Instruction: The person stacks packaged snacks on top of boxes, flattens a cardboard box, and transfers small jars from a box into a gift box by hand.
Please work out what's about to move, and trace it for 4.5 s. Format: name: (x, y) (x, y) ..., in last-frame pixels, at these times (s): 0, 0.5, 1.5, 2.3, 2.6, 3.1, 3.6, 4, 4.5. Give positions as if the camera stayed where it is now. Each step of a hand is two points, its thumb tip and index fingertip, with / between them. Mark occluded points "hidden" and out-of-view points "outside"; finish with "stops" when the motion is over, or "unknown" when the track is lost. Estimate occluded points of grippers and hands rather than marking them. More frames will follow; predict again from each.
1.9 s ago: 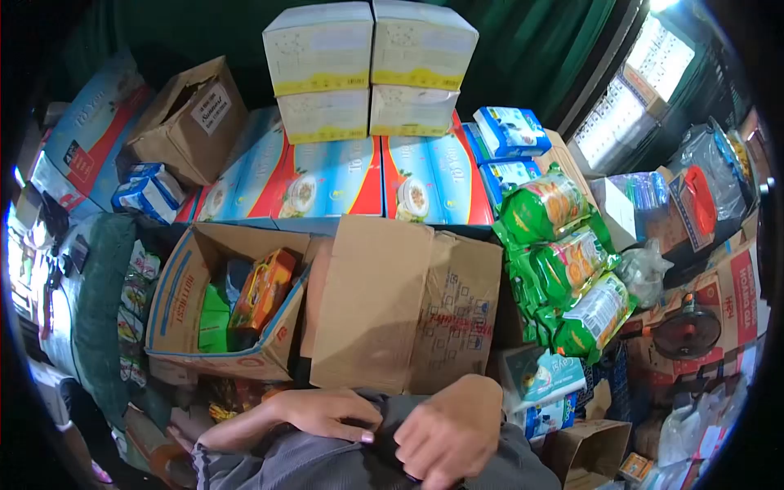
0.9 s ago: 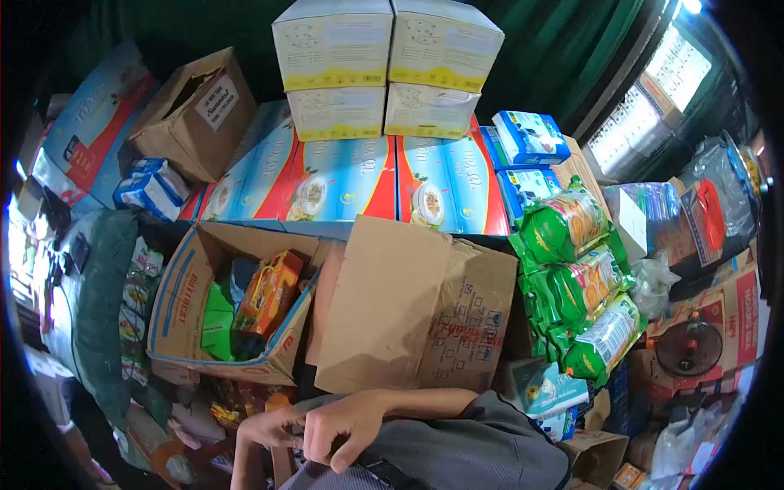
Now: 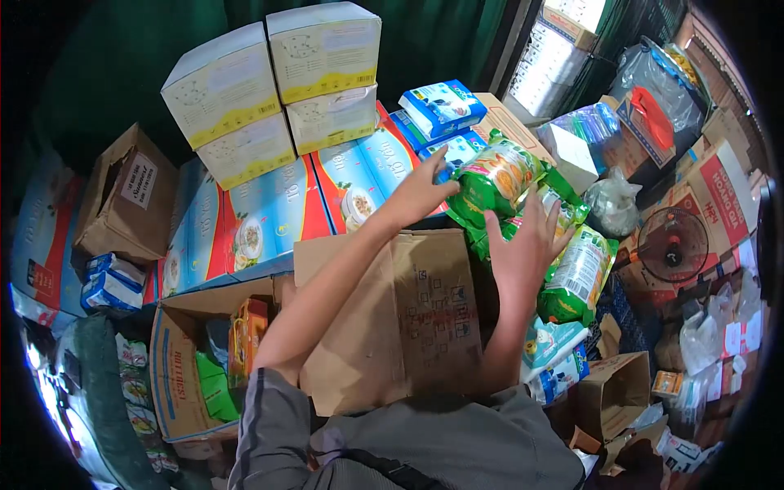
green pia cake packet: (496, 175) (466, 169) (250, 197) stops
green pia cake packet: (557, 214) (557, 214) (557, 214) (557, 214) (551, 229) (554, 232) (500, 160) (313, 180) (301, 189)
green pia cake packet: (578, 274) (578, 274) (578, 274) (578, 274) (583, 271) (589, 271) (567, 199) (374, 174) (343, 170)
left hand: (455, 178)/(447, 154) (427, 174)/(429, 152) (238, 253)/(230, 226) (509, 248)/(522, 198) (512, 243)/(542, 215) (517, 248)/(544, 231) (431, 213)/(478, 176) (297, 225)/(304, 192) (294, 219)/(290, 199)
right hand: (493, 213)/(536, 186) (462, 196)/(481, 161) (267, 228)/(259, 203) (582, 286)/(617, 270) (561, 295)/(602, 269) (570, 304)/(587, 276) (543, 254)/(561, 225) (380, 214)/(367, 190) (341, 203)/(335, 179)

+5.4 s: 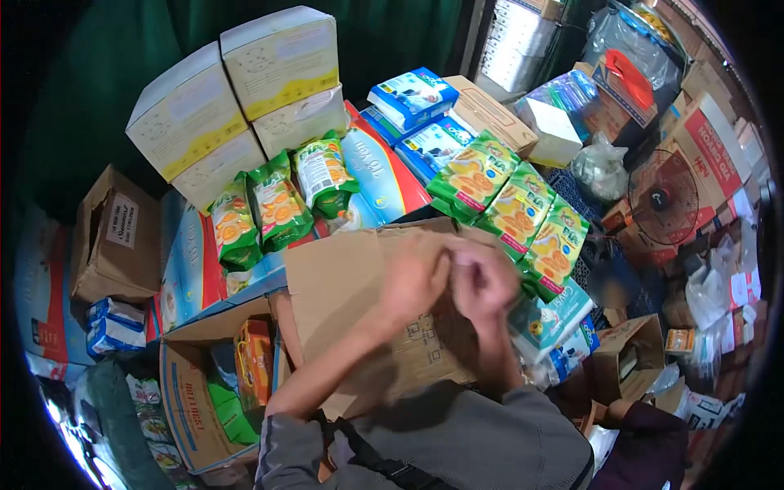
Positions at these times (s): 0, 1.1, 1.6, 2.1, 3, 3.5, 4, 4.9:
green pia cake packet: (518, 209) (523, 218) (534, 222) (308, 188) (214, 211) stops
green pia cake packet: (554, 246) (563, 245) (584, 249) (383, 175) (262, 194) stops
green pia cake packet: (474, 174) (474, 174) (474, 174) (474, 174) (474, 174) (474, 174) (476, 173) (301, 160)
left hand: (447, 257)/(447, 239) (505, 245)/(489, 265) (516, 274)/(519, 252) (297, 255)/(312, 254) (220, 232)/(239, 261) (329, 249)/(334, 275) (445, 194)/(431, 176) (326, 209)/(278, 192)
right hand: (461, 248)/(457, 243) (566, 267)/(564, 257) (583, 286)/(586, 271) (405, 213)/(408, 185) (273, 187)/(287, 163) (318, 214)/(320, 176) (483, 203)/(505, 195) (324, 172)/(318, 156)

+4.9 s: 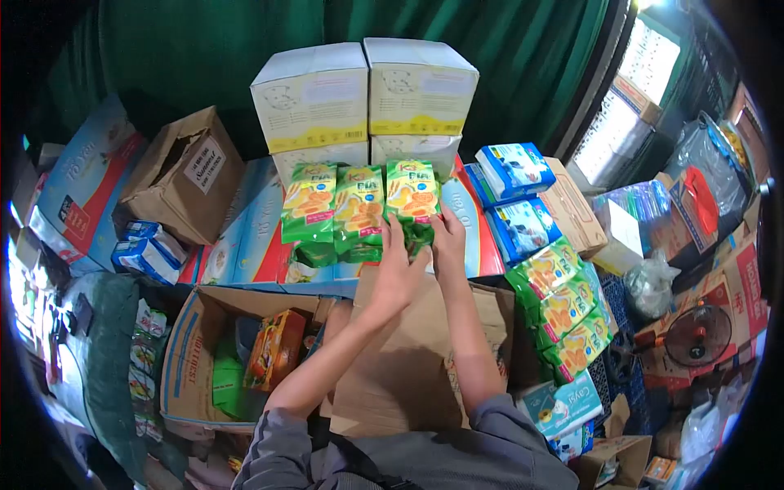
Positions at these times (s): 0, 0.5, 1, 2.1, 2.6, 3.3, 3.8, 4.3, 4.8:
green pia cake packet: (579, 344) (579, 344) (579, 344) (565, 373) (541, 239) (402, 173) stops
green pia cake packet: (565, 307) (565, 307) (565, 307) (565, 307) (565, 307) (565, 307) (565, 307) (568, 307) (581, 330)
left hand: (422, 248)/(383, 214) (421, 256)/(382, 208) (542, 331)/(559, 310) (538, 376)/(533, 366) (499, 290)/(485, 258) (399, 200)/(382, 184) (451, 253)/(457, 235) (537, 341)/(540, 311) (536, 363)/(544, 320)
right hand: (431, 214)/(429, 196) (448, 235)/(458, 217) (595, 341)/(620, 334) (557, 394)/(563, 390) (514, 302)/(558, 279) (412, 193)/(436, 170) (553, 322)/(565, 312) (560, 334)/(545, 336) (555, 362)/(545, 354)

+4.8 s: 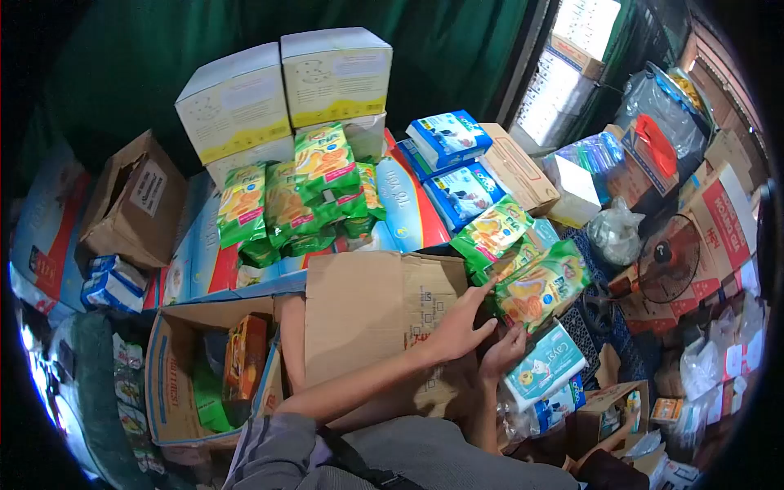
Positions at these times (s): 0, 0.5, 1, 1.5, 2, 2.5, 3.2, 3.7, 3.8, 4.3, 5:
green pia cake packet: (540, 285) (428, 199) (248, 178) (276, 182) (280, 176) stops
green pia cake packet: (492, 233) (492, 233) (492, 233) (492, 233) (492, 233) (491, 232) (421, 155) (192, 190) (205, 193) (225, 193) (232, 184)
left hand: (495, 326)/(494, 280) (359, 291)/(330, 252) (239, 248)/(212, 217) (262, 231)/(246, 194) (427, 243)/(425, 217) (466, 253)/(458, 233) (386, 260)/(366, 219) (203, 278)/(183, 255) (201, 269)/(191, 246) (214, 235)/(208, 223) (252, 234)/(206, 221)
right hand: (519, 323)/(508, 316) (412, 292)/(414, 267) (271, 248)/(286, 194) (264, 252)/(268, 215) (470, 240)/(487, 226) (481, 257)/(505, 250) (427, 249)/(463, 214) (221, 260)/(212, 211) (222, 254)/(220, 205) (248, 262)/(252, 229) (352, 296)/(342, 265)

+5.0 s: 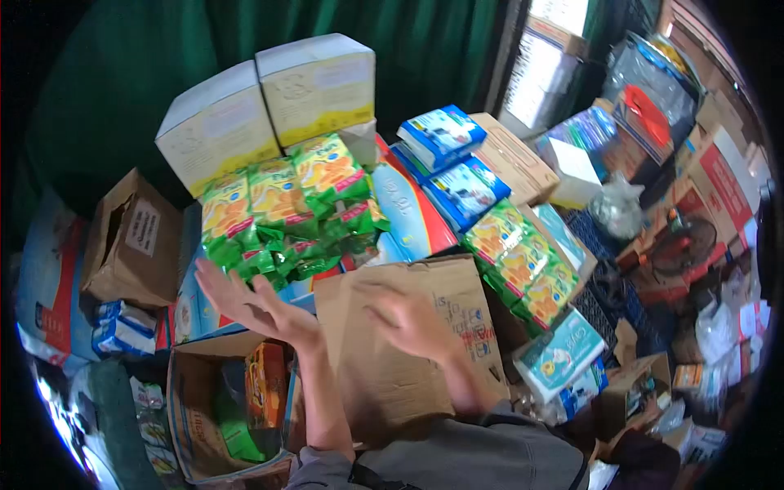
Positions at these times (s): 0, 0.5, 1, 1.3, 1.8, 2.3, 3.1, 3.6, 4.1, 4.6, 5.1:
green pia cake packet: (549, 292) (553, 289) (550, 289) (551, 302) (504, 221) (338, 189) (322, 147) stops
green pia cake packet: (521, 262) (521, 262) (521, 262) (521, 262) (521, 262) (521, 262) (521, 262) (527, 258) (523, 267) (478, 184) (267, 231)
left hand: (255, 274)/(205, 266) (531, 318)/(543, 293) (513, 332)/(531, 310) (516, 335)/(533, 316) (465, 294)/(444, 254) (352, 259)/(307, 232) (380, 230)/(337, 193) (507, 292)/(507, 264) (501, 296)/(501, 264) (446, 291)/(414, 259) (307, 313)/(250, 294)
right hand: (368, 319)/(353, 289) (540, 315)/(564, 306) (547, 312)/(546, 306) (545, 331)/(542, 323) (502, 288)/(519, 262) (363, 227)/(379, 179) (423, 225)/(436, 204) (520, 278)/(535, 275) (524, 294)/(524, 284) (490, 267)/(511, 240) (306, 283)/(308, 215)

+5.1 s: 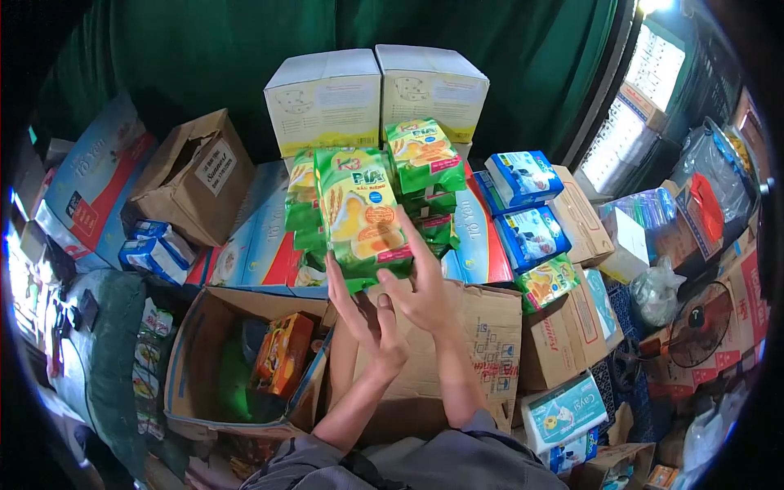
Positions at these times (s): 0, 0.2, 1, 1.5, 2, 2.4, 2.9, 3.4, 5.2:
green pia cake packet: (361, 212) (371, 200) (373, 164) stops
green pia cake packet: (546, 282) (546, 282) (546, 282) (546, 282) (549, 281) (551, 283) (576, 256) (339, 145) (309, 167)
left hand: (380, 297)/(331, 263) (383, 285)/(336, 245) (388, 227)/(368, 183) (529, 276)/(531, 254) (522, 286)/(515, 272) (525, 290)/(525, 275) (531, 288)/(530, 248) (308, 243)/(268, 226) unknown
right hand: (386, 271)/(408, 210) (386, 261)/(407, 214) (399, 253)/(405, 220) (553, 287)/(569, 290) (539, 299)/(542, 298) (547, 303)/(548, 299) (560, 300)/(566, 291) (350, 222)/(367, 169) unknown

